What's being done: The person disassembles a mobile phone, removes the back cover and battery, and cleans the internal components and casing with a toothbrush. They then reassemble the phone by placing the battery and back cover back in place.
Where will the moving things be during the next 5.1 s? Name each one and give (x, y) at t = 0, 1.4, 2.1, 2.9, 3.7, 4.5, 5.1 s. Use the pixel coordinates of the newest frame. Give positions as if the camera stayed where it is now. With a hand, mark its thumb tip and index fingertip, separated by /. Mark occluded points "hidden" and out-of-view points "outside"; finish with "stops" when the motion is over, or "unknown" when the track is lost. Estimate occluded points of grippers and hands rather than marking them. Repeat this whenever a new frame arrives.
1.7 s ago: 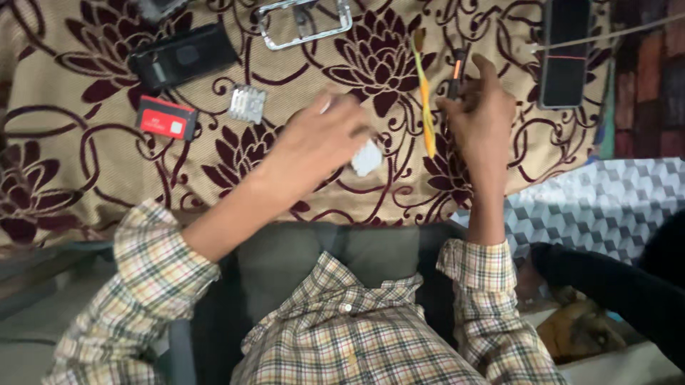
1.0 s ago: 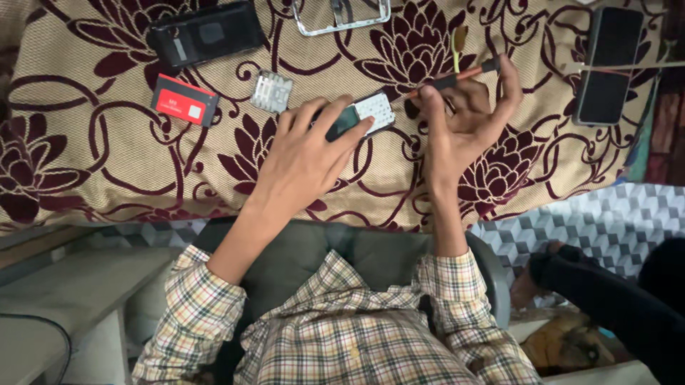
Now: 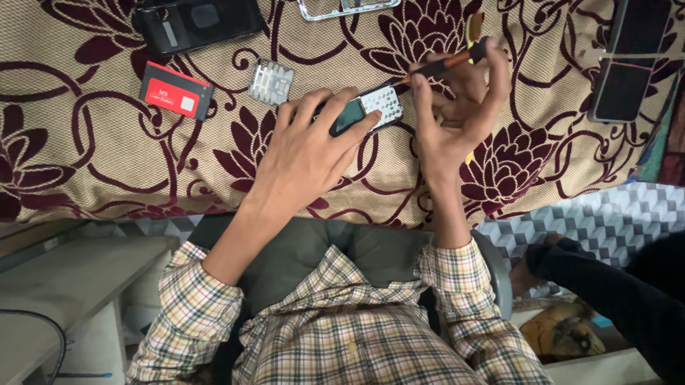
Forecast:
orange and black screwdriver: (437, 67) (416, 49) (429, 57) (492, 56) (510, 85) stops
yellow toothbrush: (473, 70) (473, 70) (473, 70) (473, 70) (450, 101) (487, 150) (426, 204)
silver phone front frame: (349, 3) (349, 3) (349, 3) (349, 3) (371, 27) (391, 137) (366, 193)
left hand: (354, 147)/(373, 115) (355, 147)/(374, 110) (352, 146)/(373, 113) (356, 146)/(376, 113) (343, 46)/(368, 26) (367, 128)/(373, 113) (289, 143)/(387, 141)
right hand: (423, 76)/(494, 47) (401, 51)/(451, 12) (424, 70)/(477, 26) (481, 51)/(507, 12) (449, 123)/(446, 108) (428, 152)/(440, 135) (424, 211)/(420, 183)

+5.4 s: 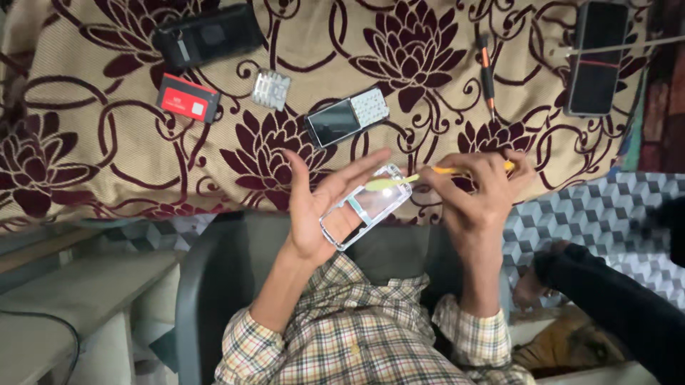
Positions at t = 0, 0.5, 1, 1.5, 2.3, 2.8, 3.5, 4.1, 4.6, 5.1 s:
yellow toothbrush: (433, 173) (414, 173) (403, 180) (415, 185) (396, 224) (351, 237) (359, 220) (379, 206) (414, 178) (432, 189)
silver phone front frame: (364, 206) (363, 208) (360, 200) (358, 200) (341, 189) (341, 181) (335, 185) (334, 184) (340, 190) (379, 190)
left hand: (281, 152)/(387, 154) (290, 148)/(394, 161) (276, 145)/(384, 149) (275, 168)/(368, 142) (226, 155)/(355, 127) (212, 166)/(351, 119) (218, 167)/(344, 122) (214, 169)/(344, 121) (233, 174)/(349, 131) (413, 258)/(371, 140)
right hand: (435, 183)/(417, 171) (420, 181)/(407, 174) (416, 181)/(401, 176) (415, 194)/(413, 178) (402, 232)/(385, 215) (364, 252)/(348, 230) (376, 239)/(358, 215) (400, 222)/(378, 201) (423, 197)/(400, 177) (370, 197)/(369, 184)

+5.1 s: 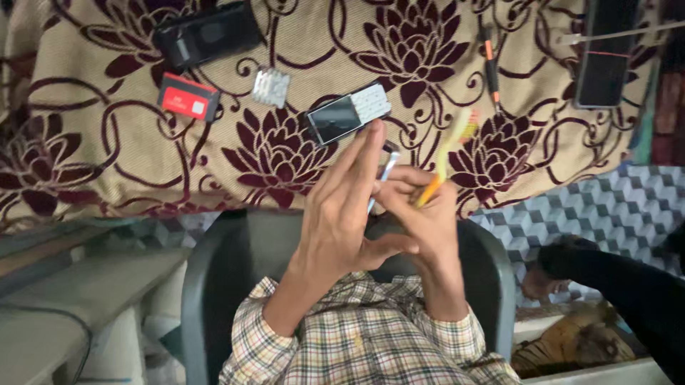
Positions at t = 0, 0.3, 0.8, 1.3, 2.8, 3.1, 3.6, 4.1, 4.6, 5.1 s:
yellow toothbrush: (438, 179) (447, 184) (387, 205) (385, 213) (421, 190) (422, 196) (393, 224) (422, 200) (417, 203) (379, 230)
silver phone front frame: (381, 180) (370, 185) (349, 190) (342, 190) (344, 200) (344, 201) (331, 182) (337, 186) (333, 194) (336, 182)
left hand: (416, 250)/(373, 128) (249, 198)/(339, 120) (251, 186)/(360, 127) (254, 178)/(370, 134) (231, 214)/(357, 132) (220, 201)/(364, 148) (240, 159)/(336, 127) (247, 161)/(340, 130) (231, 159)/(351, 143) (233, 153)/(354, 135)
right hand: (375, 188)/(374, 175) (391, 186)/(393, 192) (370, 210)/(382, 173) (397, 233)/(388, 197) (417, 223)/(412, 204) (423, 216)/(423, 200) (406, 242)/(399, 221) (421, 215)/(420, 198) (426, 222)/(425, 203) (405, 247)/(388, 223)

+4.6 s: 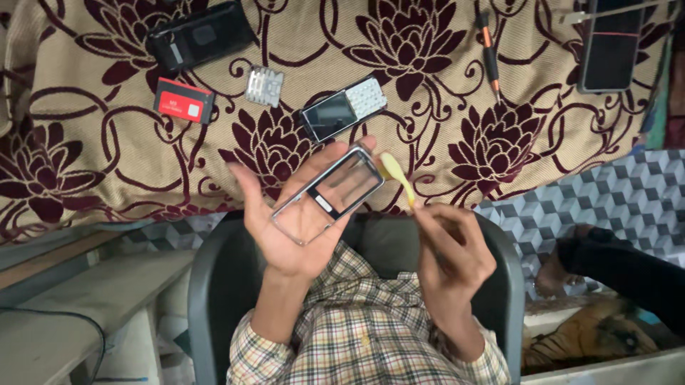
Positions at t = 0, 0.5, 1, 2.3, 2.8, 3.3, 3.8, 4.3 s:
yellow toothbrush: (414, 202) (377, 230) (397, 218) (374, 240) (382, 243) (395, 220) (384, 231) (444, 210)
silver phone front frame: (327, 197) (329, 184) (342, 199) (331, 179) (313, 179) (316, 180) (324, 182) (369, 183)
left hand: (226, 168)/(342, 145) (228, 162)/(344, 137) (241, 174)/(357, 145) (257, 164)/(337, 188) (264, 147)/(298, 188) (254, 154)/(297, 188) (257, 152)/(298, 185) (330, 175)/(346, 143)
right hand: (424, 221)/(422, 202) (405, 247)/(385, 223) (411, 227)/(402, 207) (402, 265)/(376, 237) (402, 255)/(379, 234) (410, 234)/(393, 220) (398, 235)/(380, 223) (402, 191)/(404, 176)

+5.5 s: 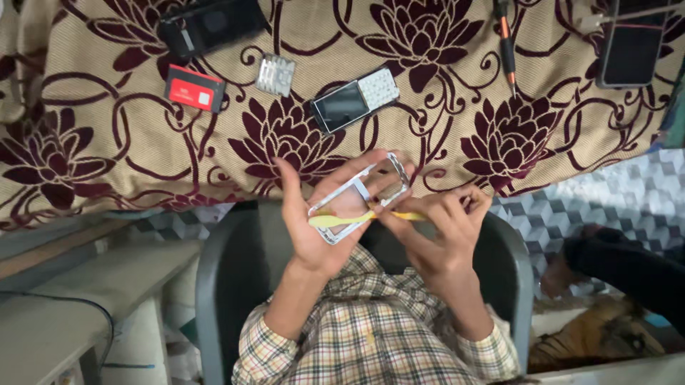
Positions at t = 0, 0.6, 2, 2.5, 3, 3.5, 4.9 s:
yellow toothbrush: (383, 215) (414, 168) (411, 220) (444, 160) (388, 235) (393, 233) (387, 229)
silver phone front frame: (360, 198) (355, 197) (352, 190) (356, 197) (345, 188) (347, 185) (360, 189)
left hand: (270, 158)/(383, 151) (269, 159)/(382, 155) (253, 172)/(364, 131) (254, 173)/(371, 134) (245, 173)/(362, 132) (246, 173)/(363, 136) (264, 164)/(382, 139)
right hand: (407, 219)/(387, 208) (411, 171)/(401, 166) (420, 225)/(416, 214) (446, 166)/(447, 157) (396, 251)/(385, 227) (402, 248)/(393, 226) (409, 234)/(396, 213)

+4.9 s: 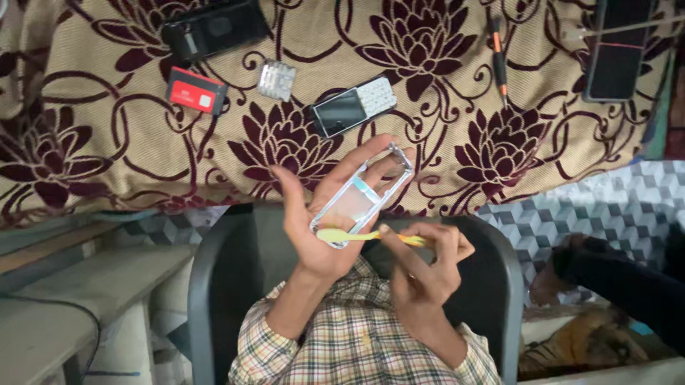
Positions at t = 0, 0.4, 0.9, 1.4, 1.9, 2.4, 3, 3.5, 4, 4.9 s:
yellow toothbrush: (384, 235) (398, 229) (407, 218) (398, 222) (393, 188) (407, 178) (479, 196) (402, 298) (391, 273) (370, 232)
silver phone front frame: (362, 195) (358, 197) (364, 202) (354, 197) (355, 201) (358, 204) (363, 203) (367, 227) (363, 219) (356, 213)
left hand: (268, 167)/(385, 146) (265, 166)/(385, 144) (271, 171)/(379, 140) (266, 167)/(372, 132) (273, 163)/(378, 139) (273, 163)/(383, 142) (263, 176)/(371, 126) (260, 165)/(381, 142) (260, 178)/(385, 160) (268, 181)/(379, 165)
right hand: (406, 241)/(395, 220) (408, 243)/(400, 222) (413, 229)/(408, 209) (413, 235)/(395, 218) (412, 200)/(396, 183) (420, 193)/(402, 179) (452, 204)/(460, 179) (408, 226)/(408, 236) (394, 218)/(399, 222) (383, 253)/(383, 212)

